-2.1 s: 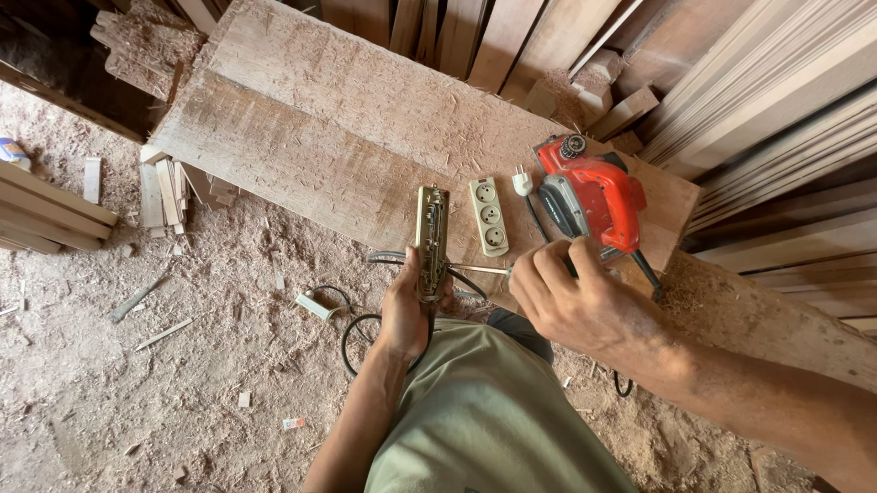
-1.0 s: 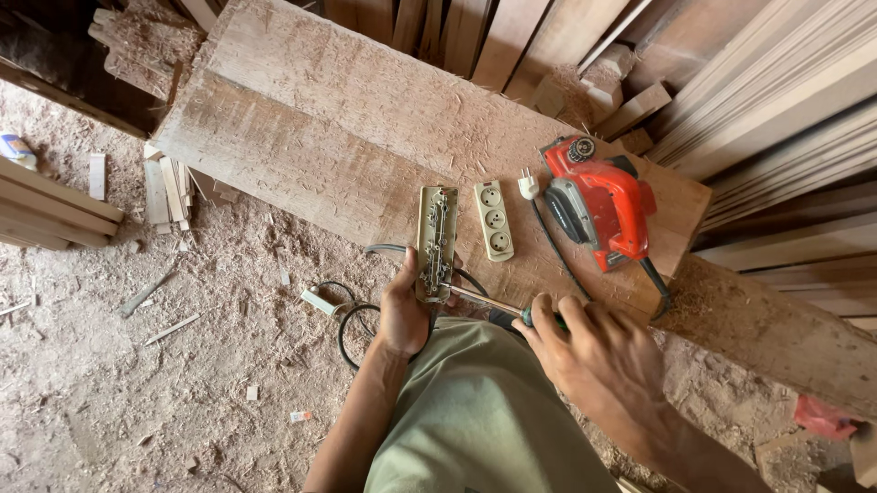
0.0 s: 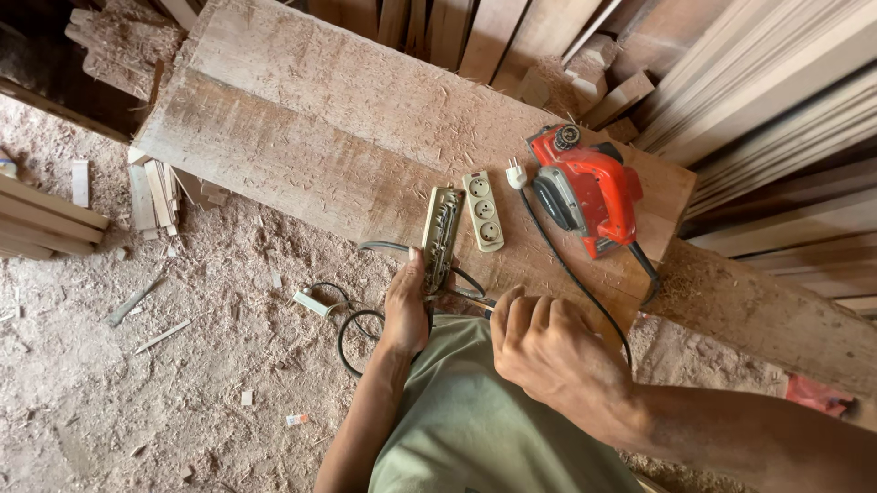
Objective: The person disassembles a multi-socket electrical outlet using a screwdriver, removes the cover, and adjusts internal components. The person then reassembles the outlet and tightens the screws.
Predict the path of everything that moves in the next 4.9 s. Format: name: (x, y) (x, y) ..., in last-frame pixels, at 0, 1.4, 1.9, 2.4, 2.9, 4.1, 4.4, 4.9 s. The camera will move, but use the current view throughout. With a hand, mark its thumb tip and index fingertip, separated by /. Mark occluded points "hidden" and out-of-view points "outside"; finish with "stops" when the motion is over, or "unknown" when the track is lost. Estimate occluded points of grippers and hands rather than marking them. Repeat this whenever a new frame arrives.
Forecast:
green-handled screwdriver: (488, 307) (507, 310) (515, 290) (511, 287) (509, 288) (511, 294) (545, 294) (580, 293)
black power strip cable: (347, 323) (348, 315) (346, 317) (348, 314) (353, 311) (353, 311) (351, 311) (355, 304)
left hand: (409, 254)/(436, 244) (409, 244)/(448, 245) (411, 248)/(442, 241) (422, 239)/(457, 246) (410, 238)/(446, 236) (409, 233)/(456, 226) (404, 232)/(445, 223) (413, 231)/(463, 228)
right hand: (530, 321)/(528, 291) (504, 331)/(534, 302) (517, 302)/(532, 274) (542, 290)/(541, 264) (513, 298)/(536, 276) (514, 306)/(535, 276) (542, 294)/(567, 275) (588, 304)/(607, 290)

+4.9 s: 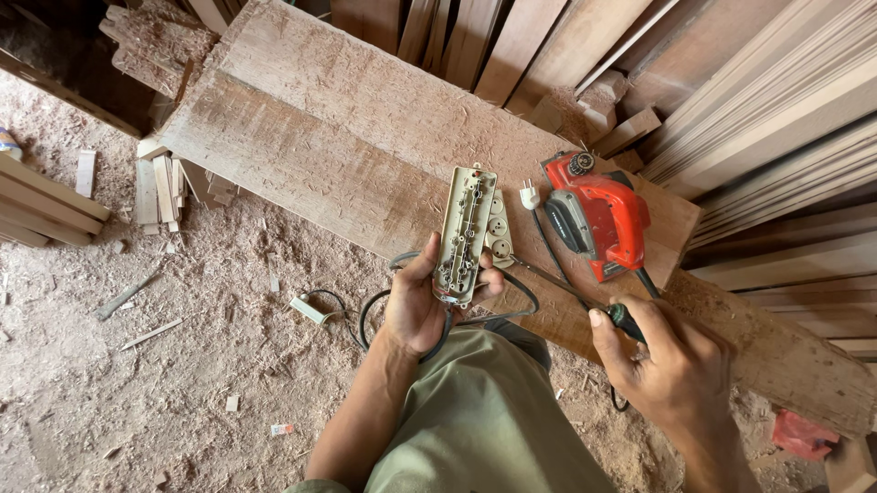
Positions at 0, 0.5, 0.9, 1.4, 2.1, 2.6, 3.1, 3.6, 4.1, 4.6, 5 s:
open power strip base: (465, 234) (469, 231) (468, 231) (475, 232) (477, 239) (485, 241) (492, 238) (465, 230) (447, 226) (458, 221) (454, 215)
green-handled screwdriver: (592, 304) (589, 302) (585, 297) (591, 304) (588, 309) (596, 314) (624, 305) (573, 321) (566, 337) (551, 338) (544, 338)
left hand: (429, 237)/(478, 237) (434, 229)/(479, 228) (440, 231)/(478, 226) (444, 231)/(487, 232) (449, 237)/(488, 245) (455, 236)/(495, 250) (457, 236)/(498, 247) (433, 226)/(487, 215) (412, 215)/(478, 212) (424, 214)/(478, 213) (430, 216)/(479, 210)
right hand: (599, 315)/(618, 302) (592, 313)/(613, 306) (589, 311)/(610, 300) (595, 316)/(616, 308) (593, 324)/(613, 311) (599, 323)/(622, 305) (630, 315)/(653, 303) (591, 352)/(596, 309) (583, 367)/(588, 324) (568, 370)/(576, 325) (573, 372)/(570, 325)

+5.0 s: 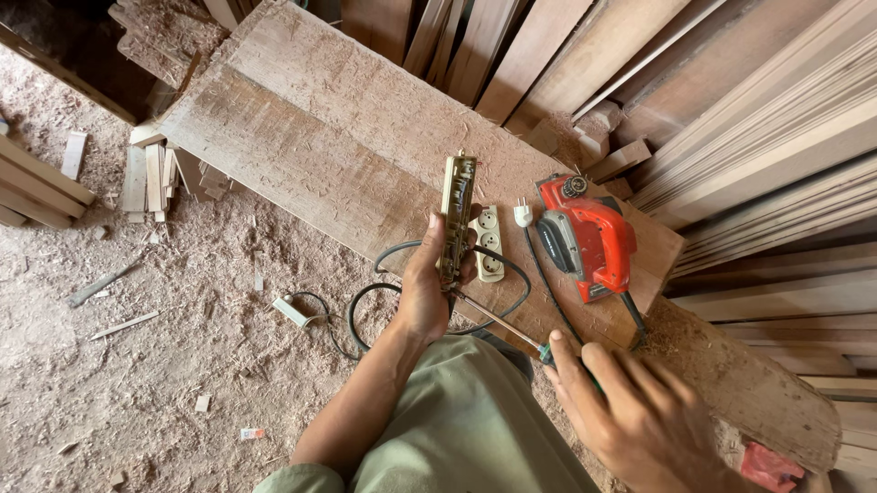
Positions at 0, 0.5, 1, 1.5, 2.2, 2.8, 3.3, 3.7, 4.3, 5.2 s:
green-handled screwdriver: (537, 346) (529, 316) (527, 311) (535, 309) stops
black power strip cable: (358, 297) (357, 290) (358, 291) (360, 287) (362, 283) stops
left hand: (433, 219)/(481, 219) (438, 222)/(478, 221) (421, 211)/(468, 210) (422, 206)/(472, 208) (418, 202)/(471, 207) (422, 200)/(476, 208) (431, 201)/(483, 210) stops
right hand: (563, 381)/(564, 334) (575, 338)/(550, 307) (564, 318)/(570, 304) (546, 322)/(573, 305) (548, 317)/(574, 302) (550, 322)/(570, 286) (561, 311)/(563, 300) (582, 308)/(567, 283) (571, 309)/(586, 289) (541, 315)/(571, 268)

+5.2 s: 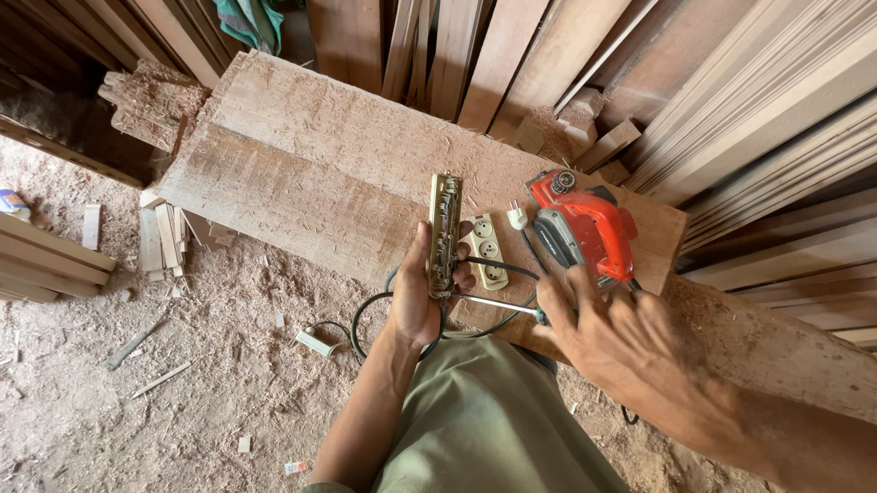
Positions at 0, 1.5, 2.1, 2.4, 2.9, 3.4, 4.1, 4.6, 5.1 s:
open power strip base: (444, 234) (429, 242) (458, 248) (469, 248) (444, 242) (452, 246) (408, 231) (374, 207) (451, 208)
green-handled screwdriver: (534, 312) (526, 302) (479, 317) (484, 328) (467, 336) (480, 320) (538, 333) (622, 348) outside
black power strip cable: (359, 310) (359, 313) (364, 305) (364, 307) (377, 323) (376, 307) (522, 254) (515, 324) (606, 313)
left hand: (418, 224)/(468, 225) (399, 234)/(441, 225) (433, 235)/(480, 243) (444, 236)/(489, 251) (419, 238)/(465, 232) (419, 236)/(472, 240) (380, 213)/(427, 216) (355, 186)/(393, 186) (441, 192)/(466, 198)
right hand: (538, 324)/(563, 272) (538, 311)/(539, 299) (481, 324)/(469, 300) (483, 328)/(471, 303) (465, 325)/(476, 308) (486, 325)/(474, 302) (516, 323)/(509, 327) (594, 333)/(594, 327) outside/(874, 356)

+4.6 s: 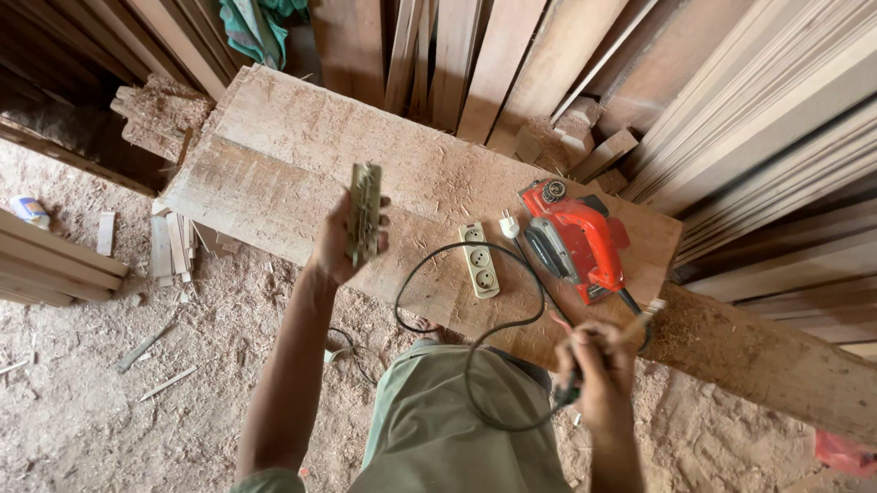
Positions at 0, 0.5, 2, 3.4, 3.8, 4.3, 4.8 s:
open power strip base: (364, 214) (443, 213) (435, 206) (416, 201) (450, 203) (468, 205) (468, 211)
green-handled screwdriver: (607, 351) outside (477, 179) (490, 240) (490, 257) (481, 263) (510, 237)
three-socket cover: (478, 260) (478, 260) (483, 225) (468, 285) stops
black power strip cable: (500, 327) (614, 309) (516, 316) stops
left hand: (345, 194)/(383, 192) (433, 198)/(458, 203) (417, 198)/(441, 187) (393, 200)/(420, 182) (429, 202)/(459, 198) (448, 202)/(474, 206) (449, 201)/(475, 201)
right hand: (579, 336)/(580, 330) (871, 361)/(867, 357) (465, 201)/(491, 198) (478, 250)/(489, 238) (470, 255)/(470, 239) (490, 263)/(486, 248) (486, 252)/(484, 241)

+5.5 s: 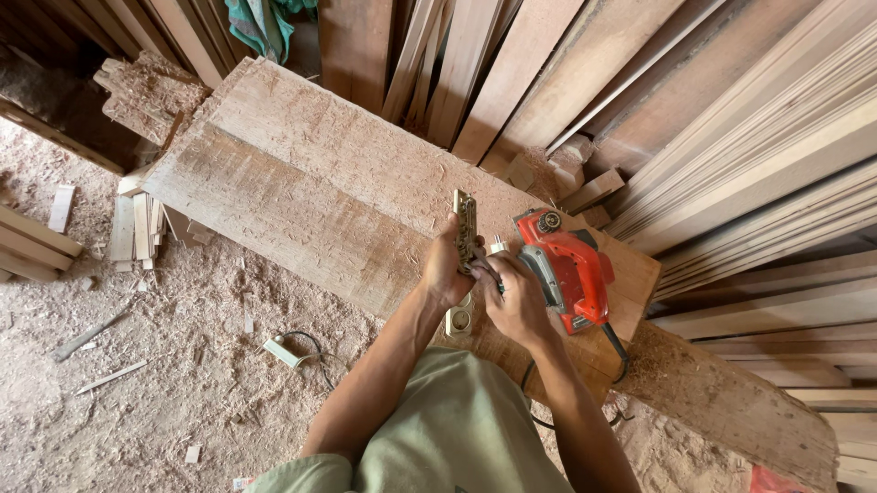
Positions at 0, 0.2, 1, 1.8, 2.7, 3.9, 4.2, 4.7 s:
open power strip base: (465, 231) (465, 235) (475, 231) (479, 233) (491, 235) (478, 231) (477, 232) (471, 236)
green-handled screwdriver: (493, 275) (499, 266) (505, 273) (547, 298) (538, 299) (546, 289) (546, 278) (537, 281)
left hand: (450, 216)/(475, 227) (452, 221)/(473, 234) (456, 219)/(483, 226) (460, 225)/(486, 221) (476, 229)/(501, 219) (461, 224)/(484, 223) (459, 221)/(481, 219) (453, 225)/(477, 225)
right hand: (478, 271)/(480, 264) (479, 271)/(478, 264) (486, 278)/(487, 265) (583, 328)/(559, 297) (589, 319)/(550, 292) (566, 309)/(585, 285) (579, 277)/(584, 261) (567, 293)/(572, 269)

